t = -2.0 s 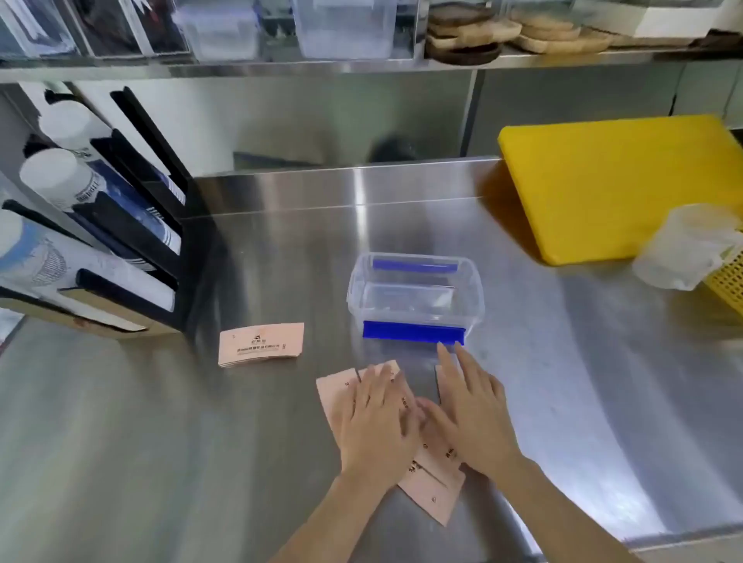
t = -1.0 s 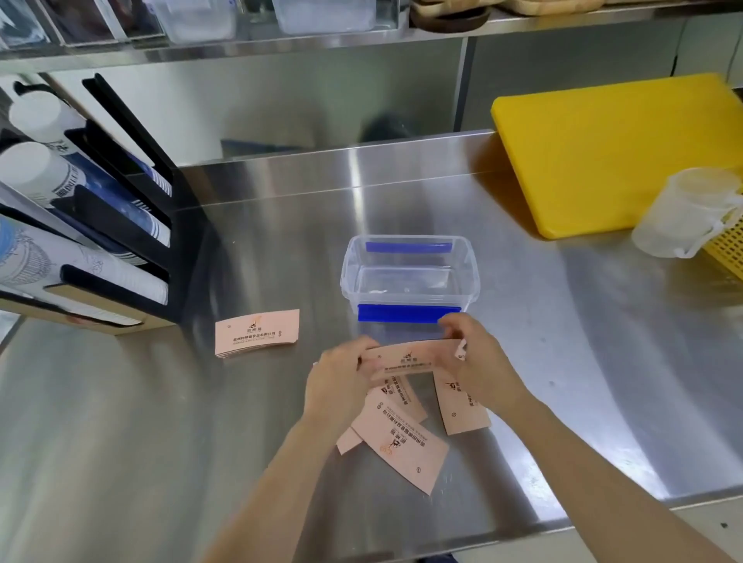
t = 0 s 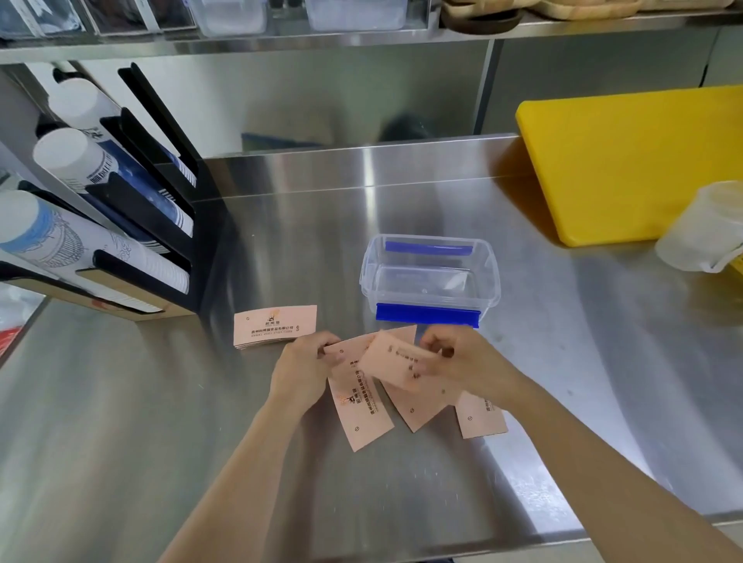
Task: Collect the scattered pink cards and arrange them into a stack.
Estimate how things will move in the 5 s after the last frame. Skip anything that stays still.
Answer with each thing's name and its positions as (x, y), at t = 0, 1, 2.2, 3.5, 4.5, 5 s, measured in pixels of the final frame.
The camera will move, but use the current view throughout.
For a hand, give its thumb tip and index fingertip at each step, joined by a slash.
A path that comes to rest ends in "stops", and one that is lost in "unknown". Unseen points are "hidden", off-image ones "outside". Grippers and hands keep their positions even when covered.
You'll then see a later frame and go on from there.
pink card: (354, 347) (376, 338) hidden hidden hidden hidden
pink card: (401, 362) (371, 360) (317, 343) (306, 349) hidden hidden
pink card: (359, 405) (359, 405) (338, 396) (336, 388) (331, 351) (337, 340)
left hand: (341, 355)/(348, 354) (339, 356)/(348, 362) (283, 349)/(293, 346) (279, 357)/(294, 342) (310, 353)/(312, 354) (305, 348)/(309, 338)
right hand: (409, 365)/(417, 361) (379, 380)/(376, 379) (339, 416)/(357, 358) (364, 375)/(355, 364) (367, 345)/(387, 312) (410, 409)/(405, 368)

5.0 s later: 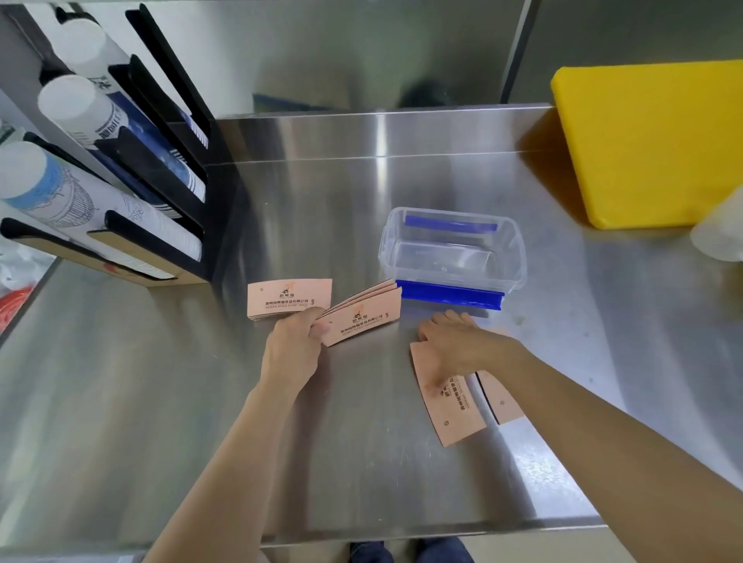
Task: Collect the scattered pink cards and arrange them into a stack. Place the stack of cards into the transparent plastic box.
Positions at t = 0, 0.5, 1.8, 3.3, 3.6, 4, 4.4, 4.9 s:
pink card: (448, 394) (390, 332) (400, 340) hidden hidden hidden hidden hidden
pink card: (500, 395) (500, 395) (500, 395) (394, 354) (374, 355) (371, 354) (369, 359) (297, 325)
left hand: (320, 322)/(325, 313) (318, 329)/(323, 325) (365, 330)/(364, 327) (351, 339)/(364, 342) (370, 356)/(364, 339) (351, 339)/(357, 323) (346, 339)/(349, 318) (292, 287)/(295, 297)
right hand: (426, 389)/(421, 348) (414, 319)/(416, 317) (453, 326)/(455, 313) (420, 339)/(435, 298) (401, 343)/(423, 327) (407, 334)/(419, 326) (400, 309)/(409, 324) (338, 309)/(342, 286)

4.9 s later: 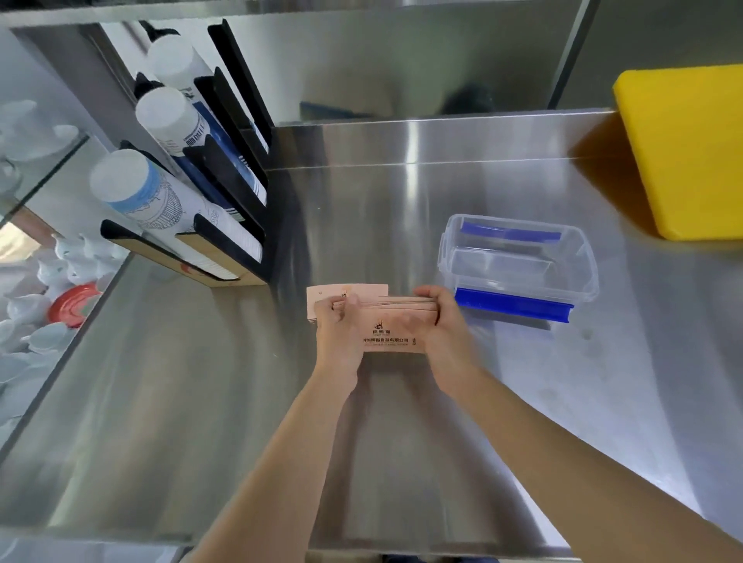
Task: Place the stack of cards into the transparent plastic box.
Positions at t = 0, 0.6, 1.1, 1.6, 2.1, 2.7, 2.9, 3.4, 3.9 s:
pink card: (389, 331) (342, 292) (342, 297) hidden hidden hidden hidden hidden hidden
stack of pink cards: (347, 293) (344, 311) (344, 304) (348, 299) (353, 302) (355, 304) (355, 306) (356, 289) (454, 219)
left hand: (357, 292)/(356, 301) (332, 287)/(323, 284) (337, 299)/(321, 295) (307, 276)/(321, 278) (322, 280)/(331, 284) (338, 316)/(319, 298) (339, 317)/(319, 296) (325, 308)/(319, 279) (418, 229)/(409, 202)
right hand: (403, 315)/(409, 292) (353, 283)/(378, 286) (336, 313)/(359, 299) (366, 272)/(368, 274) (382, 269)/(373, 285) (375, 308)/(378, 283) (383, 312)/(385, 284) (385, 295)/(393, 269) (489, 222)/(506, 203)

